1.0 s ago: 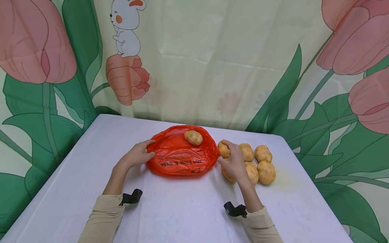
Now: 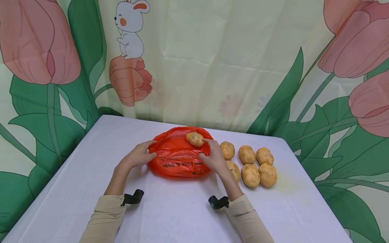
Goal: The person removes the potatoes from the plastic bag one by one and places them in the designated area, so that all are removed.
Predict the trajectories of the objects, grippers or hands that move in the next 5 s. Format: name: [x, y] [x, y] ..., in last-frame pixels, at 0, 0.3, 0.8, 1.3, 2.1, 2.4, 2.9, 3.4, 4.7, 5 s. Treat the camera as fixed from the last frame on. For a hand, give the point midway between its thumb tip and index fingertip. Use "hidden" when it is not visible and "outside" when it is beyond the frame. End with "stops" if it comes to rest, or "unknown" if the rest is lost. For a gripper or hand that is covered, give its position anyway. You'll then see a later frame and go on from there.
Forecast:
oval yellow potato: [195, 139] [195, 139] [195, 139] [194, 139] [194, 140] [194, 140] [196, 142] [197, 145] [204, 150] [208, 149]
right hand: [204, 147] [200, 143] [195, 139] [195, 137] [196, 140] [197, 140] [199, 142] [200, 146] [206, 152] [211, 151]

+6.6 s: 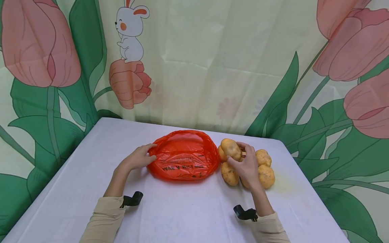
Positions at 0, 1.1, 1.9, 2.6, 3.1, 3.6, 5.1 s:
oval yellow potato: [232, 150] [249, 154] [261, 161] [270, 163] [278, 166] [285, 170] hidden
right hand: [235, 151] [253, 155] [265, 162] [274, 165] [282, 167] [289, 172] unknown

